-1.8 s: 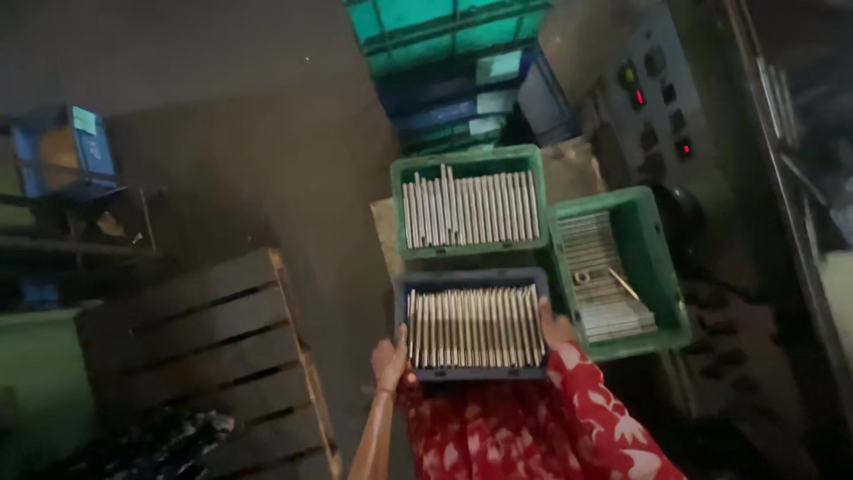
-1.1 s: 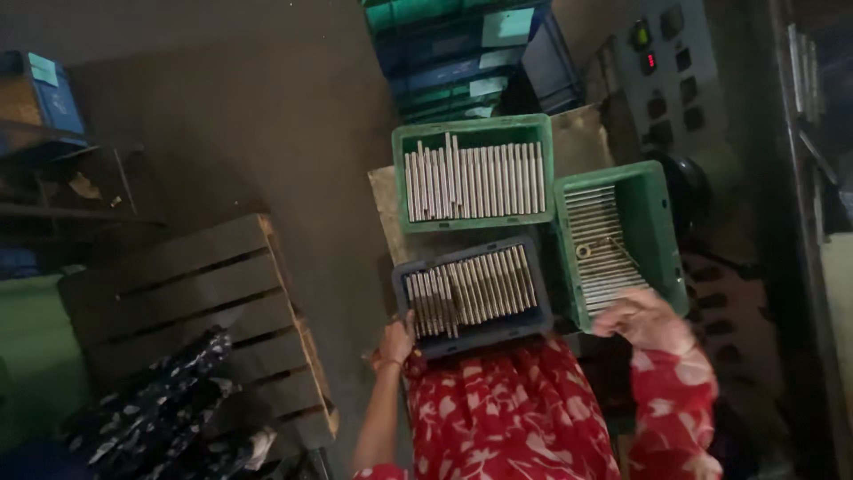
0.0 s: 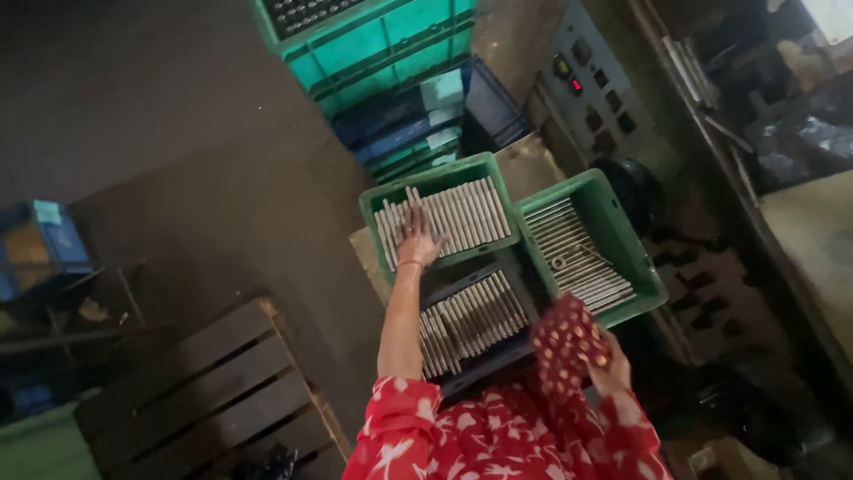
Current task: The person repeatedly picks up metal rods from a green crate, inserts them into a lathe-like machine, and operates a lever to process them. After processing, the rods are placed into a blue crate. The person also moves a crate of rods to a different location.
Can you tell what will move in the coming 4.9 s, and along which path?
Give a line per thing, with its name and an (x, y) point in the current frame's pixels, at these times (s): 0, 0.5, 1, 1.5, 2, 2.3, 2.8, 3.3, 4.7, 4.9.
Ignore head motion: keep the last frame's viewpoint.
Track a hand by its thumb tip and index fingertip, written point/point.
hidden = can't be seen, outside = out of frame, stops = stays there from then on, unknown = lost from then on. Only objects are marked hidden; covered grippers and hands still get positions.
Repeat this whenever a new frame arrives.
red patterned cloth: (566, 344) (572, 353) (548, 329) (454, 219) stops
ring-shaped metal clamp: (564, 259) (564, 259) (564, 259) (564, 259) (564, 259) (564, 259) (564, 258) (630, 348) outside outside
steel rod: hidden hidden hidden hidden hidden hidden hidden hidden (749, 403) (777, 409)
left hand: (454, 228)/(424, 194) (442, 223)/(403, 194) (476, 263)/(441, 231) (436, 211)/(423, 206) (420, 290)/(376, 262) (433, 347)/(413, 320) (444, 327)/(423, 299) (461, 319)/(450, 305) (792, 436)/(776, 421) (806, 443)/(800, 425)
right hand: (575, 344)/(591, 312) (584, 363)/(603, 334) (549, 342)/(563, 310) (559, 288)/(561, 271) (563, 264)/(558, 243) (551, 256)/(548, 246) (532, 255)/(535, 253) (624, 350)/(624, 343) (757, 440)/(770, 452) (794, 451)/(799, 455)

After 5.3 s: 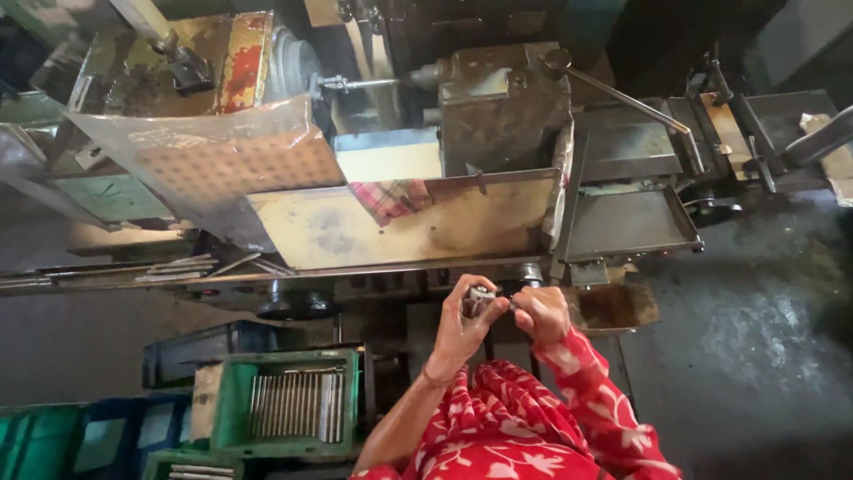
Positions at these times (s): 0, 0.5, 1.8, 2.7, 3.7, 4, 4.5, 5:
ring-shaped metal clamp: (484, 297) (436, 289) (366, 113) (346, 122) (343, 118) (343, 120) (337, 87) hidden
ring-shaped metal clamp: (336, 84) (336, 84) (336, 84) (340, 89) (339, 82) (343, 85) (359, 138) (298, 344)
steel rod: (473, 304) (440, 299) (390, 139) (370, 129) (368, 119) (369, 120) (371, 86) hidden
steel rod: (367, 83) (367, 83) (367, 83) (372, 93) (370, 82) (372, 85) (365, 146) (301, 351)
metal machine lever: (629, 101) (629, 101) (632, 136) (641, 138) (640, 145) (645, 142) hidden hidden
left hand: (505, 303)/(492, 293) (479, 299)/(467, 292) (377, 104)/(365, 104) (370, 114)/(349, 118) (369, 103)/(350, 109) (365, 102)/(347, 111) (413, 173)/(410, 180) (355, 326)/(345, 339)
right hand: (509, 314)/(514, 306) (487, 346)/(501, 342) (677, 130)/(692, 157) (700, 137)/(704, 154) (688, 143)/(697, 167) (699, 156)/(700, 168) (591, 322)/(593, 335) (473, 295)/(472, 299)

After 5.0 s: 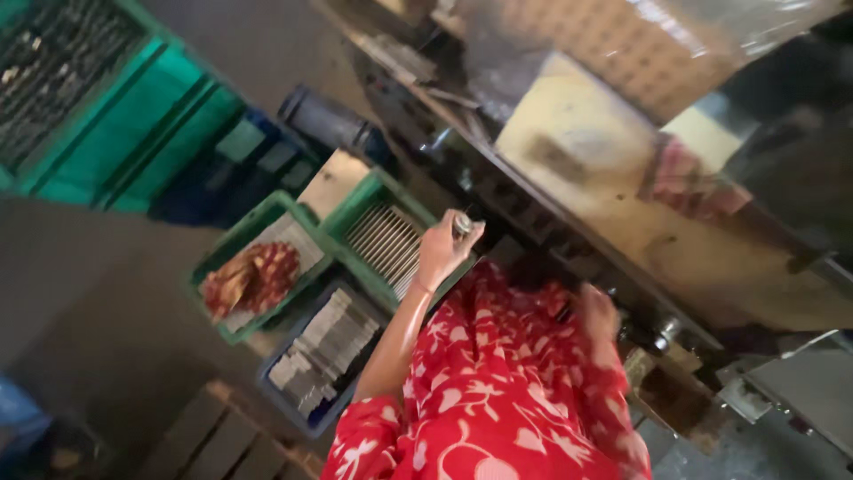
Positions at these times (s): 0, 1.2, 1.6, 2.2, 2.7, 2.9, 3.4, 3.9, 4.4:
ring-shaped metal clamp: (461, 225) (437, 212) (577, 271) (551, 295) (536, 289) (518, 285) (467, 265) (473, 299) (471, 277)
steel rod: (457, 232) (434, 236) (438, 254) hidden hidden hidden hidden hidden hidden
steel rod: hidden hidden hidden hidden (335, 300) (388, 286) (455, 271) (445, 291) (435, 313)
left hand: (482, 229)/(465, 230) (443, 229)/(444, 229) (432, 258)/(435, 255) (373, 338)/(369, 314) (346, 297)/(345, 292) (364, 318)/(372, 299) (463, 276)/(459, 247) (482, 313)/(479, 292) (485, 280)/(477, 280)
right hand: (584, 284)/(577, 285) (466, 220)/(467, 215) (606, 284)/(605, 278) (576, 306)/(576, 299) (560, 301)/(561, 294) (542, 295)/(544, 286) (498, 279)/(494, 268) (504, 285)/(490, 293) (492, 300)/(503, 288)

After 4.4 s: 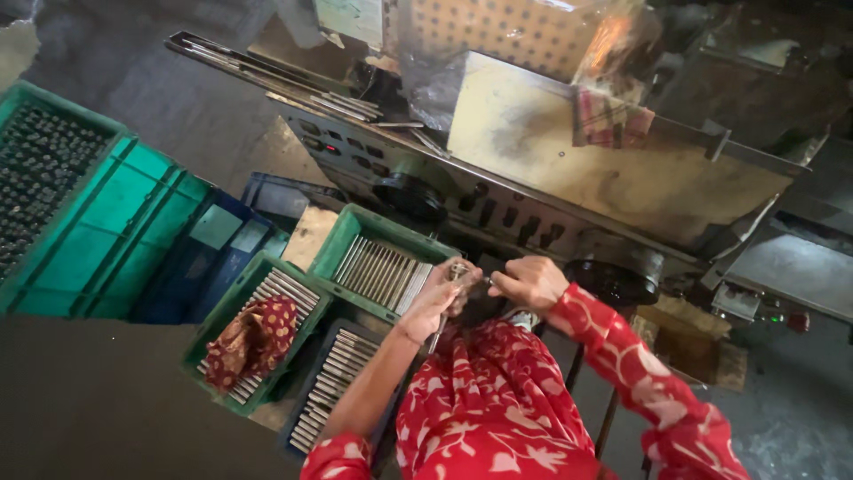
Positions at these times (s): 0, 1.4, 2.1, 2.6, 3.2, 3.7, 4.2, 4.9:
ring-shaped metal clamp: (465, 273) (489, 274) (479, 281) (468, 290) (479, 291) (492, 278) (505, 272) (562, 165)
steel rod: (443, 320) (468, 317) (459, 317) (452, 322) (454, 333) (467, 321) (474, 312) (529, 206)
left hand: (479, 273)/(472, 277) (507, 280)/(498, 281) (493, 287)/(487, 290) (485, 289)/(479, 292) (497, 291)/(489, 295) (508, 282)/(502, 286) (517, 275)/(512, 280) (573, 168)/(568, 173)
right hand: (491, 292)/(497, 277) (524, 326)/(519, 324) (503, 323)/(516, 320) (503, 307)/(508, 306) (506, 314)/(515, 302) (509, 304)/(514, 302) (520, 305)/(514, 322) (624, 231)/(623, 224)

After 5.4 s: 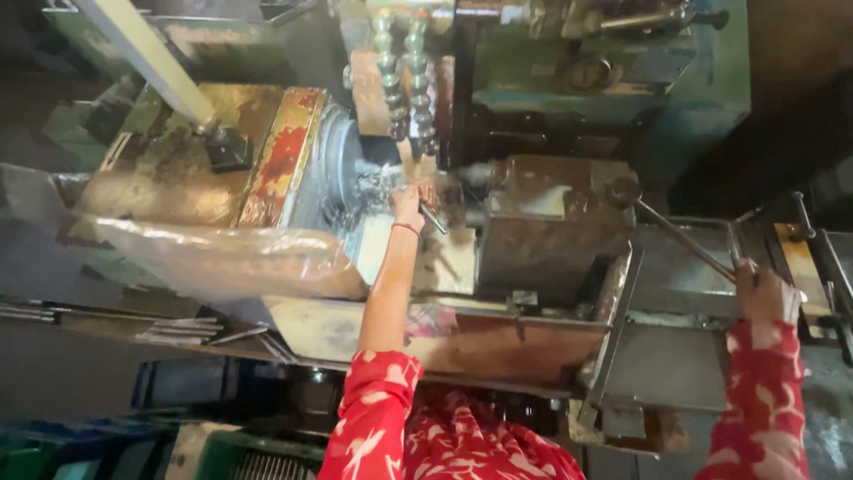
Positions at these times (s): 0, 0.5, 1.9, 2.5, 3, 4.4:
ring-shaped metal clamp: hidden hidden (394, 161) (389, 179) (387, 189) (322, 394)
steel rod: hidden hidden (424, 174) (417, 184) (415, 184) (317, 392)
steel rod: (429, 216) (428, 217) (443, 179) (406, 189) (406, 190) (403, 161)
metal machine lever: (690, 241) (689, 252) (687, 257) (687, 256) (684, 259) hidden
left hand: (422, 171)/(421, 171) (410, 177)/(398, 171) (433, 166)/(408, 154) (416, 173)/(388, 166) (411, 173)/(385, 170) (340, 388)/(325, 394)
right hand: (730, 248)/(741, 275) (760, 273)/(753, 290) (763, 273)/(761, 287) (765, 275)/(755, 288) (750, 283)/(751, 305) (511, 376)/(505, 377)

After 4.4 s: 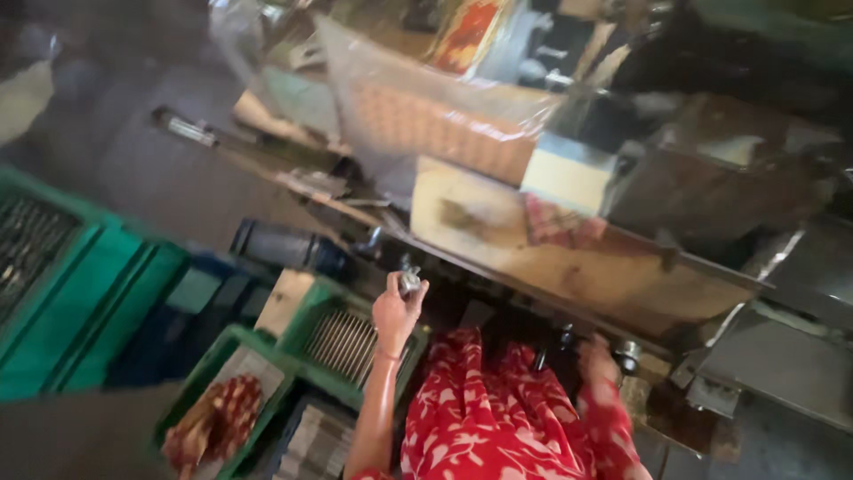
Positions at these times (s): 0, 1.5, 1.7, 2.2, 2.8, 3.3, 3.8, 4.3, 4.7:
ring-shaped metal clamp: (408, 281) (400, 283) (472, 302) (522, 340) (514, 352) (511, 348) (460, 337) (460, 360) (441, 342)
steel rod: (407, 276) (409, 350) (407, 359) (407, 359) (407, 359) (407, 359) hidden hidden hidden
steel rod: hidden hidden hidden hidden hidden (321, 421) (425, 352) (441, 371) (420, 381)
left hand: (425, 282)/(410, 283) (412, 336)/(408, 334) (403, 360)/(402, 348) (369, 407)/(355, 395) (366, 444)/(346, 417) (299, 431)/(305, 424) (429, 357)/(430, 346) (469, 377)/(460, 350) (457, 350)/(451, 346)
right hand: (579, 329)/(571, 329) (428, 293)/(427, 286) (495, 310)/(494, 302) (542, 350)/(540, 344) (534, 361)/(533, 353) (531, 359)/(529, 351) (487, 348)/(483, 338) (486, 344)/(476, 358) (474, 354)/(479, 356)

